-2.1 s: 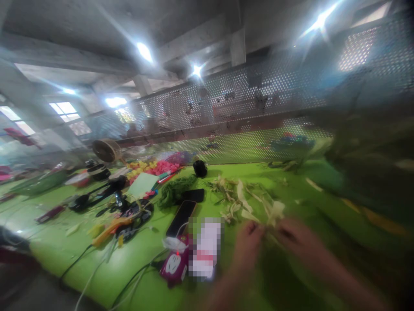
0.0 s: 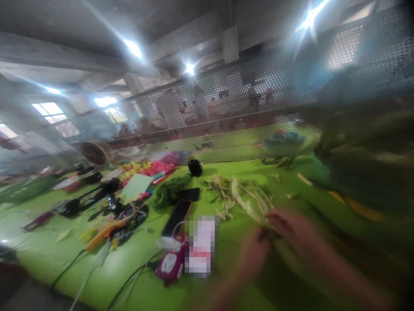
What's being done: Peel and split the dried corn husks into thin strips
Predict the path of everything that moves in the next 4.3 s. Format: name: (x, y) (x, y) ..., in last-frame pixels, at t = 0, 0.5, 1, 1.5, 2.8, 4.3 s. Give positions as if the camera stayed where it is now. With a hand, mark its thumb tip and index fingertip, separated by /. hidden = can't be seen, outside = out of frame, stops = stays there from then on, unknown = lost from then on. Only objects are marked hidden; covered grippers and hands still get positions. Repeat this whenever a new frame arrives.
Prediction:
bunch of dried corn husks: (269, 225) (268, 220) (265, 214) (265, 214) (259, 212) (263, 218)
left hand: (273, 234)/(278, 240) (271, 230)/(272, 231) (261, 222)/(262, 216) (262, 222)/(263, 222) (256, 218)/(258, 223) (269, 230)/(270, 225)
right hand: (271, 221)/(268, 224) (273, 221)/(273, 229) (273, 221)/(272, 224) (268, 227)/(269, 234) (266, 232)/(270, 242) (268, 223)/(272, 229)

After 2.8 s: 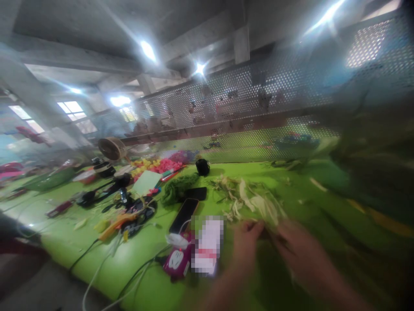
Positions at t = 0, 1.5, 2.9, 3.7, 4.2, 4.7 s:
left hand: (265, 222)/(267, 227) (279, 235)/(280, 230) (268, 227)/(268, 224) (270, 236)/(276, 227) (276, 250)/(286, 253) (269, 231)/(272, 229)
right hand: (275, 237)/(279, 248) (279, 227)/(282, 235) (271, 234)/(265, 231) (288, 224)/(282, 221) (281, 228)/(279, 232) (271, 237)/(276, 251)

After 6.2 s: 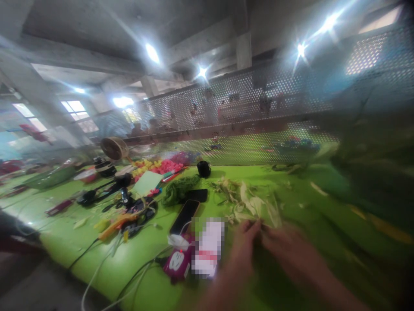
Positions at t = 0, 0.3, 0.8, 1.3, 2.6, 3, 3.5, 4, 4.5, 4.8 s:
bunch of dried corn husks: (268, 216) (268, 216) (270, 216) (276, 219) (276, 231) (276, 229) (275, 229) (271, 229) (274, 225) (272, 229)
left hand: (262, 222)/(262, 224) (262, 223)/(261, 225) (267, 227)/(264, 223) (281, 237)/(278, 228) (271, 237)/(273, 234) (268, 232)/(268, 235) (267, 235)/(268, 236) (265, 235)/(268, 233) (266, 235)/(266, 236) (275, 254)/(275, 249)
right hand: (278, 249)/(258, 240) (279, 247)/(262, 241) (270, 253)/(266, 255) (281, 229)/(282, 235) (283, 229)/(274, 225) (279, 231)/(277, 225) (285, 241)/(273, 228) (275, 235)/(273, 238) (275, 241)/(271, 240) (278, 253)/(268, 245)

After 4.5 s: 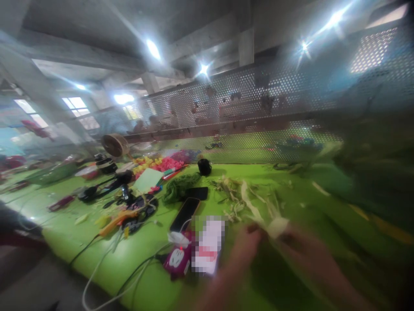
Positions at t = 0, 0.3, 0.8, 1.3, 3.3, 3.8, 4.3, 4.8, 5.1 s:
left hand: (266, 234)/(267, 235) (275, 253)/(276, 248) (271, 248)/(275, 248) (275, 263)/(276, 264) (280, 248)/(275, 251) (275, 246)/(271, 245) (273, 256)/(277, 250) (276, 251)/(277, 241) (270, 244)/(271, 237)
right hand: (276, 240)/(272, 239) (278, 252)/(268, 244) (277, 249)/(269, 246) (282, 240)/(273, 240) (288, 223)/(287, 226) (278, 242)/(280, 248) (281, 239)/(278, 243) stops

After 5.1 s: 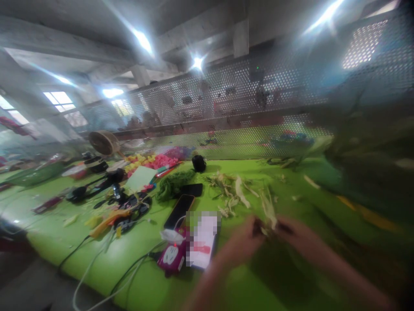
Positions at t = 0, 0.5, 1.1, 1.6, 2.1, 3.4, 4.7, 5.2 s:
left hand: (263, 237)/(264, 230) (259, 237)/(265, 231) (261, 234)/(265, 229) (259, 234)/(264, 232) (260, 232)/(266, 232) (262, 232)/(263, 226) (264, 225)/(259, 214) (254, 216)/(250, 215)
right hand: (273, 229)/(273, 234) (273, 230)/(271, 234) (274, 230)/(270, 233) (273, 229)/(269, 231) (272, 229)/(273, 236) (272, 233)/(264, 235) (264, 231)/(261, 237) (270, 249)/(264, 251)

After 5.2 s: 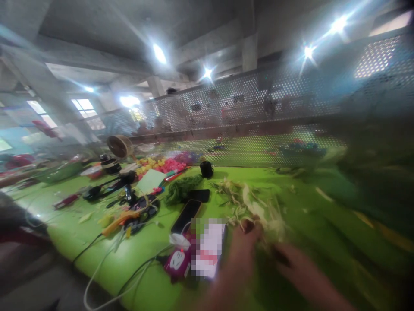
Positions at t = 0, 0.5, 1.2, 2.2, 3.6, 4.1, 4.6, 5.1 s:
bunch of dried corn husks: (272, 226) (273, 223) (278, 226) (281, 232) (278, 229) (273, 227) stops
left hand: (263, 226)/(258, 225) (269, 230)/(263, 226) (276, 235)/(274, 240) (291, 267)/(290, 267) (273, 250)/(276, 245) (271, 227)/(268, 232) (265, 225)/(268, 234) (266, 228)/(267, 236)
right hand: (279, 263)/(273, 265) (277, 235)/(272, 240) (300, 225)/(297, 240) (287, 231)/(290, 241) (278, 254)/(271, 255) (279, 243)/(277, 240) (275, 239)/(269, 240) (278, 236)/(274, 238)

